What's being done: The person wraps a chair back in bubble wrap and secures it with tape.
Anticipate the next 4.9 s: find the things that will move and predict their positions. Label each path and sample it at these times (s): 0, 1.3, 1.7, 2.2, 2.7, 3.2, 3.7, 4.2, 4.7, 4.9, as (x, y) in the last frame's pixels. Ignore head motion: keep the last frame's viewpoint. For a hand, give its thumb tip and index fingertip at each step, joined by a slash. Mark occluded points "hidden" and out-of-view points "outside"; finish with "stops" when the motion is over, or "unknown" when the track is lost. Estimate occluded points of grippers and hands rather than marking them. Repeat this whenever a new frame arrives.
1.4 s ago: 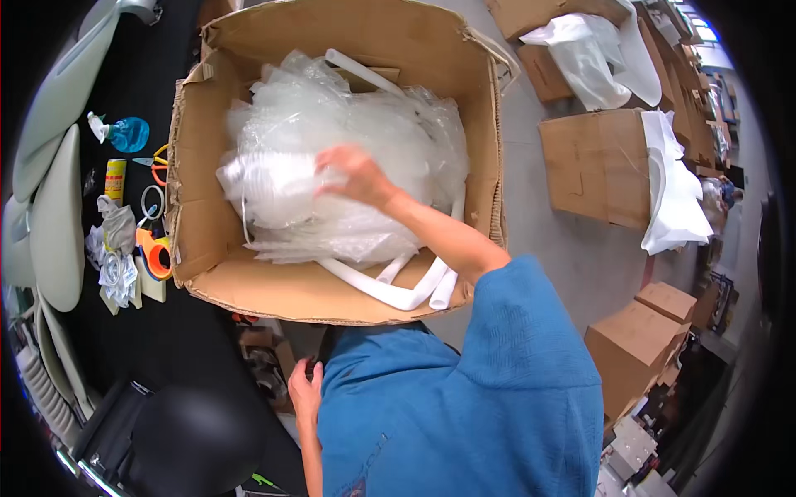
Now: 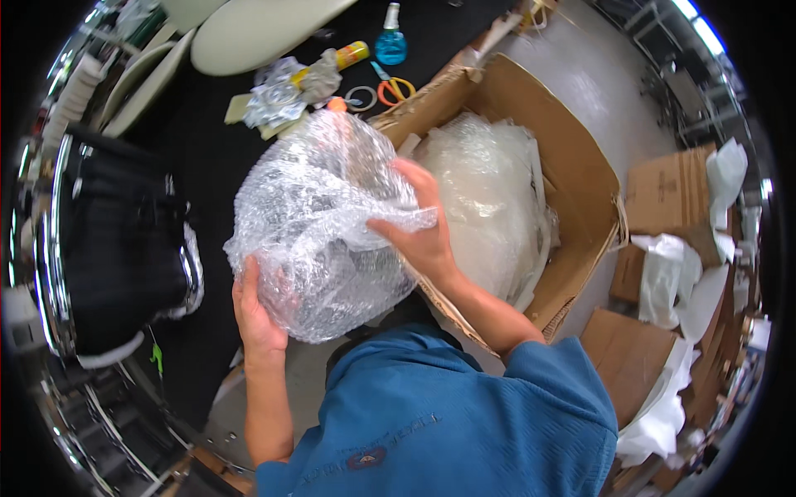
clear bubble wrap bag: (326, 226) (246, 359) (227, 388) (234, 413) (248, 418) (232, 393) (299, 374) (208, 458) hidden hidden
left hand: (249, 261)/(265, 249) (186, 369)/(194, 360) (186, 374)/(196, 362) (207, 414)/(206, 413) (232, 430)/(216, 423) (231, 471)/(230, 468) (291, 434)/(290, 430) outside/(224, 496) (106, 466)/(104, 460) (61, 396)/(66, 388)
right hand: (383, 202)/(396, 171) (203, 232)/(192, 200) (244, 378)/(212, 363) (205, 386)/(194, 387) (223, 382)/(207, 384) (224, 286)/(217, 288) (300, 284)/(296, 280) (172, 432)/(166, 426) unknown

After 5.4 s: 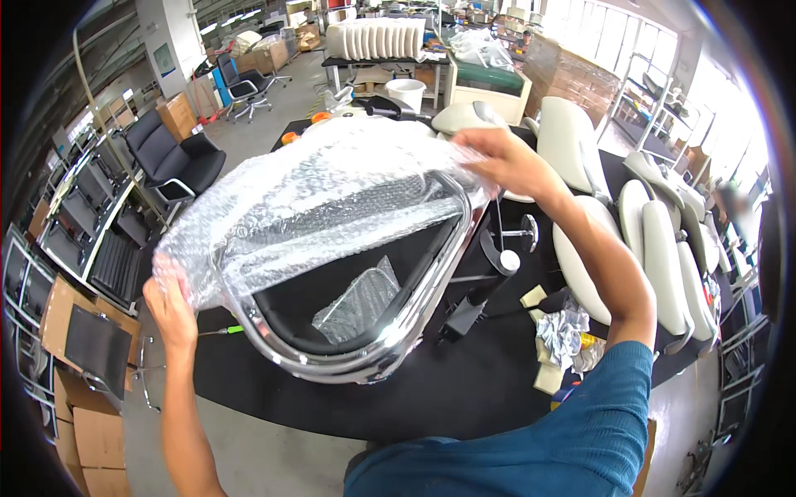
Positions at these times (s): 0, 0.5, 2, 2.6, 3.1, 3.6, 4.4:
clear bubble wrap bag: (326, 199) (311, 286) (346, 310) (253, 332) (241, 268) (287, 195) (284, 189)
left hand: (167, 267)/(178, 280) (252, 394)/(224, 411) (190, 392)/(188, 383) (231, 399)/(139, 349) (207, 232)/(201, 222) (199, 197)/(188, 180) (201, 191)/(188, 175)
right hand: (458, 166)/(452, 160) (509, 220)/(504, 202) (501, 260)/(494, 235) (316, 273)/(274, 224) (310, 332)/(305, 314) (345, 208)/(350, 206) (323, 225)/(314, 222)

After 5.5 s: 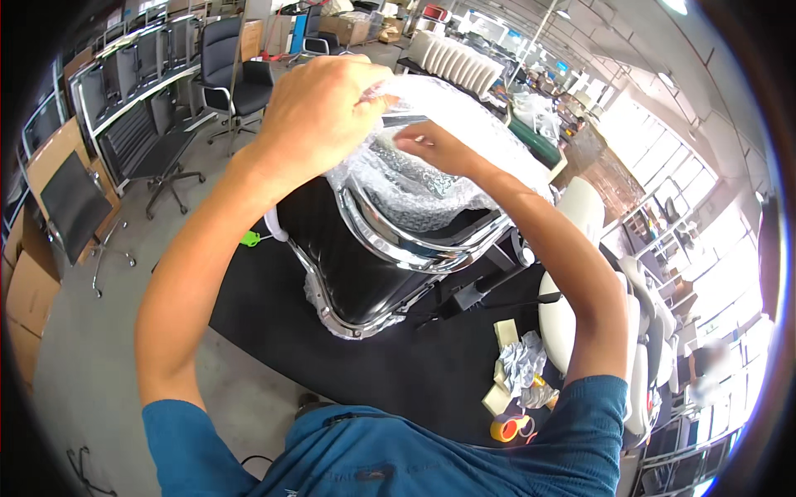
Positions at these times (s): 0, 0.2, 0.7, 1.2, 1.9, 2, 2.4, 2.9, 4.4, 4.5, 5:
clear bubble wrap bag: (429, 149) (434, 142) (420, 152) (424, 151) (459, 147) (469, 149) (461, 174) (446, 204) (437, 187) (436, 189) (460, 176)
left hand: (384, 102)/(382, 88) (381, 99)/(375, 87) (369, 100)/(366, 83) (374, 110)/(357, 99) (413, 159)/(439, 126) (407, 153)/(433, 125) (392, 186)/(409, 175) (395, 290)/(407, 285) (392, 279)/(394, 274) (393, 278)/(395, 271) (385, 205)/(388, 198)
right hand: (404, 139)/(406, 130) (364, 156)/(373, 156) (424, 169)/(433, 167) (429, 226)/(426, 210) (439, 192)/(448, 140) (446, 184)/(454, 140) (509, 222)/(511, 204) (479, 299)/(482, 291) (544, 200)/(564, 176) (491, 255)/(510, 229) (492, 220)/(483, 204)

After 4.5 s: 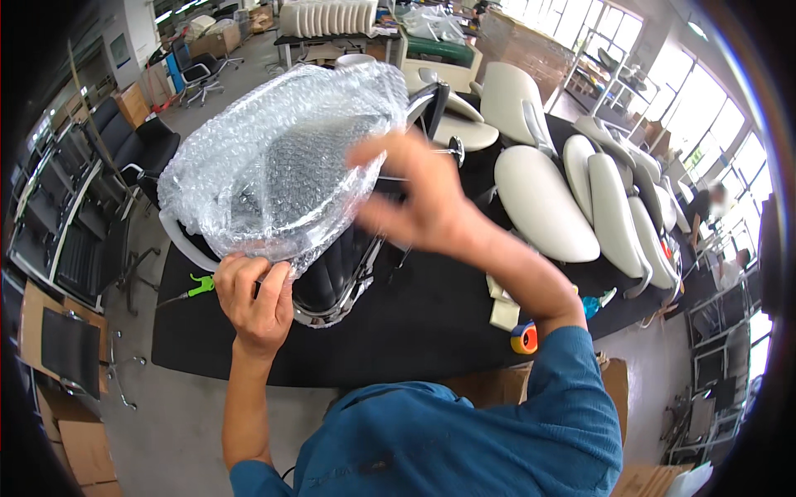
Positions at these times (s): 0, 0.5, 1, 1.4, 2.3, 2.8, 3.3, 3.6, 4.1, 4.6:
clear bubble wrap bag: (284, 162) (271, 143) (274, 142) (265, 144) (254, 151) (256, 152) (256, 154) (256, 147) (250, 149) (252, 156)
left hand: (291, 268)/(285, 263) (219, 219)/(219, 211) (260, 259)/(233, 208) (277, 262)/(255, 229) (265, 257)/(263, 248) (259, 268)/(264, 257) (267, 284)/(268, 272) (233, 247)/(232, 223) (223, 248)/(232, 208) (244, 257)/(245, 248)
right hand: (356, 199)/(350, 162) (333, 164)/(312, 154) (303, 250)/(292, 219) (256, 209)/(288, 225) (256, 200)/(265, 217) (243, 213)/(281, 230) (308, 214)/(291, 206) (275, 216)/(263, 223) (283, 209)/(266, 222) (279, 216)/(263, 225)

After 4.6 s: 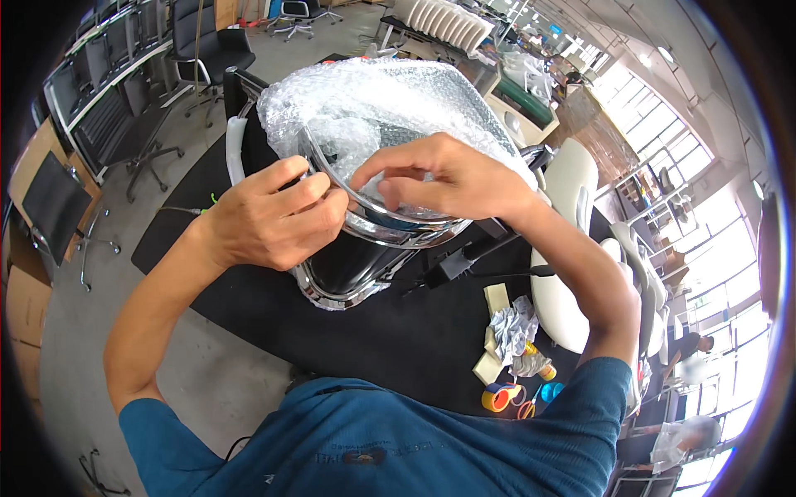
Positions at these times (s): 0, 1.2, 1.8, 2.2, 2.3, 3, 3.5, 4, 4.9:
clear bubble wrap bag: (392, 124) (412, 146) (416, 152) (419, 149) (424, 143) (430, 148) (418, 154) (417, 160) (388, 135)
left hand: (326, 216)/(335, 209) (330, 264)/(364, 251) (339, 275)/(359, 267) (373, 284)/(375, 241) (388, 285)/(390, 213) (418, 278)/(457, 194) (344, 241)/(350, 226) (309, 227)/(328, 210) (280, 233)/(267, 227)
right hand: (393, 198)/(367, 196) (461, 190)/(453, 179) (452, 208)/(452, 202) (436, 205)/(447, 205) (448, 206)/(452, 186) (470, 230)/(473, 230) (482, 234)/(494, 226) (451, 262)/(463, 249) (489, 344)/(493, 342)

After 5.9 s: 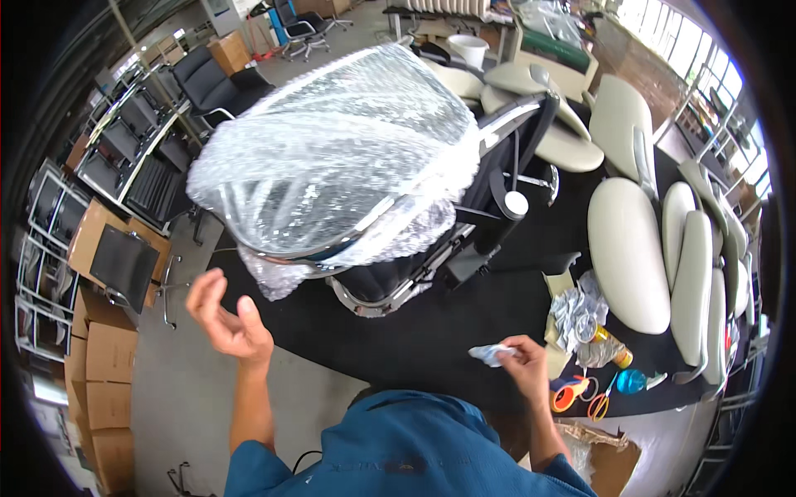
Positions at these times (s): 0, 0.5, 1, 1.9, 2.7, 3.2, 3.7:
clear bubble wrap bag: (338, 168) (317, 159) (335, 165) (344, 153) (332, 152) (327, 164) (365, 149)
left hand: (244, 296)/(215, 276) (220, 130)/(231, 94) (273, 262)/(274, 262) (326, 245)/(373, 213) (317, 271)/(350, 249) (342, 283)/(352, 250) (326, 216)/(338, 183)
right hand: (500, 354)/(502, 346) (330, 178)/(264, 150) (385, 249)/(359, 241) (420, 243)/(429, 216) (400, 228)/(404, 216) (361, 196)/(372, 178) (365, 272)/(380, 228)

